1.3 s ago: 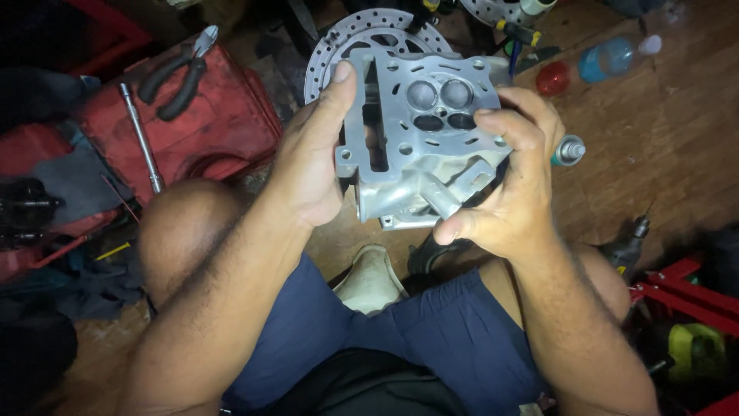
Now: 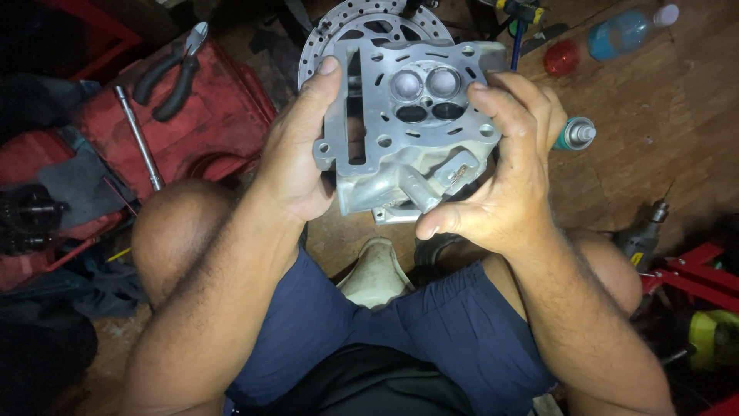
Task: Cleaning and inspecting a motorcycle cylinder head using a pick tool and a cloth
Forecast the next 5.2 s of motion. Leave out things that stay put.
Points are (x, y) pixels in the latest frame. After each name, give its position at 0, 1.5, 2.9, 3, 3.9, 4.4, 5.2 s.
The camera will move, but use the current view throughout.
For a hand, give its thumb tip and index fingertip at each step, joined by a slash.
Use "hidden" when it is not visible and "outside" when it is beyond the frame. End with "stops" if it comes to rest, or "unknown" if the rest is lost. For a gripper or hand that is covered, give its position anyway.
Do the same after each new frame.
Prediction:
aluminium cylinder head: (406, 125) (425, 149) (423, 167) (420, 167) (430, 167) (426, 140) (400, 102)
engine valve: (447, 111) (459, 182) (452, 201) (448, 200) (468, 206) (458, 164) hidden
left hand: (332, 64)/(375, 66) (338, 113)/(348, 22) (364, 136)/(369, 25) (361, 137)/(366, 26) (368, 140)/(372, 36) (382, 130)/(355, 40) (383, 127)/(316, 31)
right hand: (422, 242)/(477, 94) (509, 96)/(469, 83) (485, 156)/(477, 145) (485, 156)/(479, 146) (490, 118)/(493, 106) (479, 113)/(488, 100) (469, 112)/(480, 87)

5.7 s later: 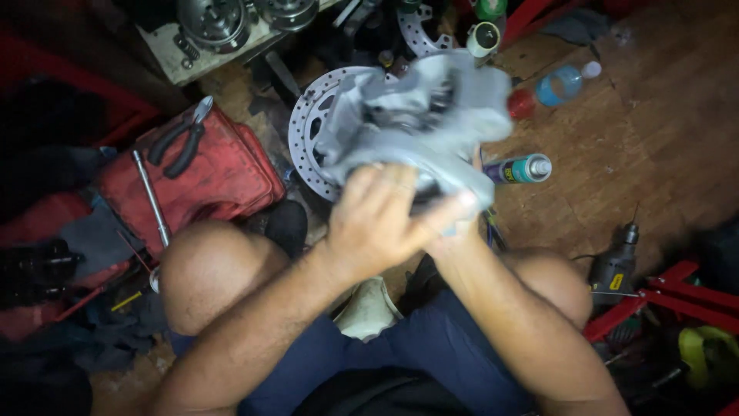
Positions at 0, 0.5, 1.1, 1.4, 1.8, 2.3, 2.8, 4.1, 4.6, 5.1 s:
aluminium cylinder head: (416, 129) (477, 122) (357, 109) (323, 126) (315, 133) (312, 133) (321, 142) stops
engine valve: hidden hidden (449, 155) (458, 134) (469, 148) (480, 180) (424, 260) outside outside outside
left hand: (439, 201)/(460, 195) (496, 196)/(538, 205) (366, 142)/(314, 72) (307, 120)/(278, 88) (292, 120)/(280, 109) (300, 128)/(246, 111) (422, 276)/(427, 244) (413, 387)/(410, 371) (424, 398)/(420, 377) (416, 393)/(416, 373)
right hand: (457, 149)/(418, 147) (449, 140)/(448, 139) (434, 158)/(430, 148) (456, 140)/(473, 118) (466, 148)/(502, 103) (476, 167)/(502, 112) (429, 262)/(444, 207) outside outside outside

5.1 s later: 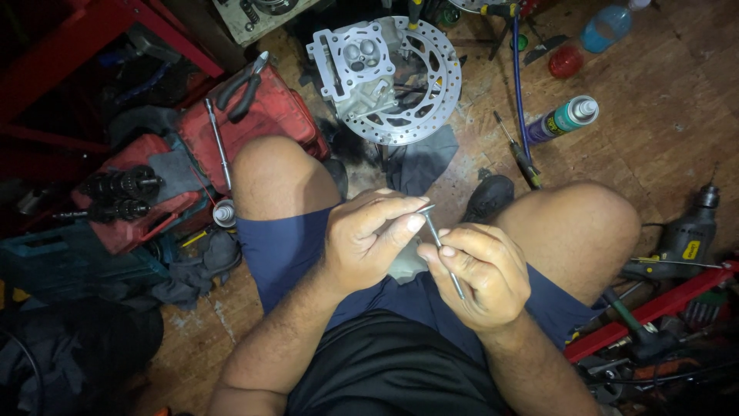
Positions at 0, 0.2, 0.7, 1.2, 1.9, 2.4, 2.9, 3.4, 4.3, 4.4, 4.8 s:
engine valve: (442, 247) (438, 245) (446, 247) (451, 247) (452, 249) (436, 254) (436, 251) (426, 232) (469, 239) (465, 238) (438, 206)
left hand: (422, 216)/(423, 200) (418, 214)/(421, 199) (421, 214)/(422, 199) (425, 216)/(427, 198) (426, 218)/(428, 198) (418, 216)/(423, 202) (418, 221)/(421, 204) (414, 219)/(420, 203) (431, 224)/(439, 211) (440, 221)/(450, 201) (436, 211)/(451, 202)
right hand: (427, 245)/(440, 250) (423, 244)/(438, 248) (428, 240)/(445, 247) (431, 244)/(454, 249) (426, 254)/(456, 251) (421, 245)/(433, 253) (424, 251)/(429, 253) (427, 247)/(428, 257) (450, 238)/(471, 241) (447, 236)/(468, 237) (436, 229)/(434, 219)

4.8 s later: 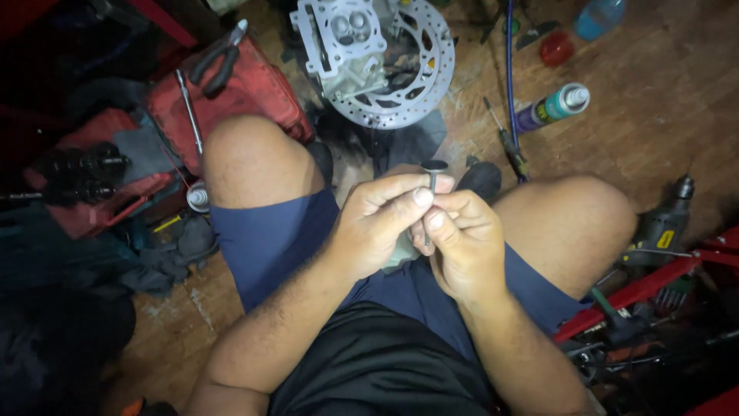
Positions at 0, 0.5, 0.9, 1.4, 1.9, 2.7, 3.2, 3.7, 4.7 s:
engine valve: (432, 191) (435, 190) (434, 190) (426, 178) (369, 23) outside outside outside outside
left hand: (431, 196)/(447, 186) (434, 199)/(442, 194) (433, 202)/(436, 198) (426, 192)/(420, 185) (381, 39)/(370, 22) (404, 1)/(399, 2) outside outside outside
right hand: (429, 214)/(427, 204) (432, 220)/(423, 215) (433, 220)/(424, 215) (420, 215)/(421, 207) (569, 17)/outside outside outside outside outside

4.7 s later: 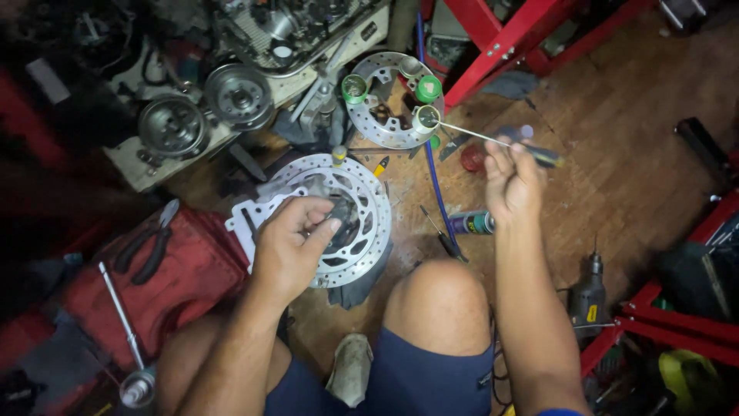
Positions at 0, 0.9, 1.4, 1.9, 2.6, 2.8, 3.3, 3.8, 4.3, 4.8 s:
engine valve: (335, 215) (368, 315) (371, 319) (373, 320) (375, 325) (374, 326) (375, 331) (375, 334) (375, 338) (376, 342)
yellow and black screwdriver: (515, 147) (495, 330) (496, 329) (493, 328) (493, 328) (492, 328) (492, 328) (493, 331) (494, 338) (495, 341)
left hand: (335, 222)/(328, 209) (359, 324)/(345, 322) (361, 325)/(347, 324) (360, 327)/(347, 325) (359, 329)/(351, 331) (357, 329)/(351, 332) (355, 332)/(352, 337) (352, 333)/(351, 340) stops
right hand: (512, 146)/(521, 143) (527, 309)/(530, 286) (528, 308)/(530, 286) (526, 307)/(530, 285) (527, 309)/(530, 286) (526, 308)/(530, 286) (526, 309)/(530, 287) (526, 313)/(531, 292) (527, 318)/(532, 297) (529, 321)/(533, 301)

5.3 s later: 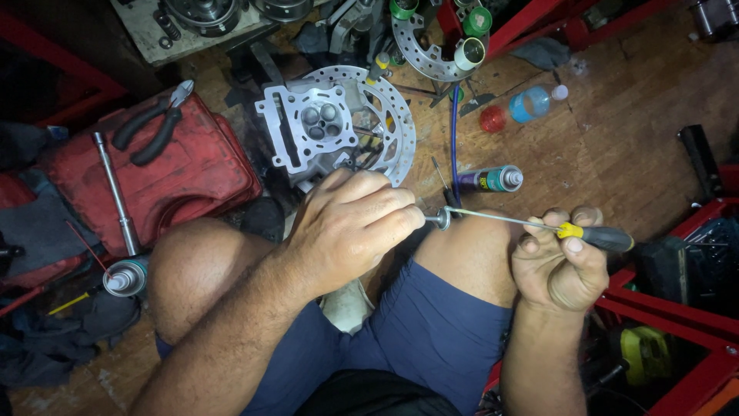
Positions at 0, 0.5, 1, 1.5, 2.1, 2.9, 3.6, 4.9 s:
engine valve: (439, 218) (438, 220) (429, 207) (410, 151) (401, 124) (371, 115) (385, 105) (336, 112)
yellow and black screwdriver: (563, 230) (568, 232) (572, 215) (569, 84) (520, 78) hidden hidden hidden
left hand: (410, 209)/(410, 220) (414, 213)/(409, 222) (405, 201)/(407, 209) (396, 154)/(397, 156) (385, 127)/(387, 124) (333, 95)/(326, 83) (375, 122)/(365, 124) (246, 53)/(252, 56)
right hand: (568, 245)/(580, 223) (571, 246)/(583, 225) (576, 226)/(592, 206) (549, 70)/(570, 72) (501, 73)/(517, 68) (380, 118)/(393, 67) (377, 126)/(409, 70) (340, 117)/(347, 101)

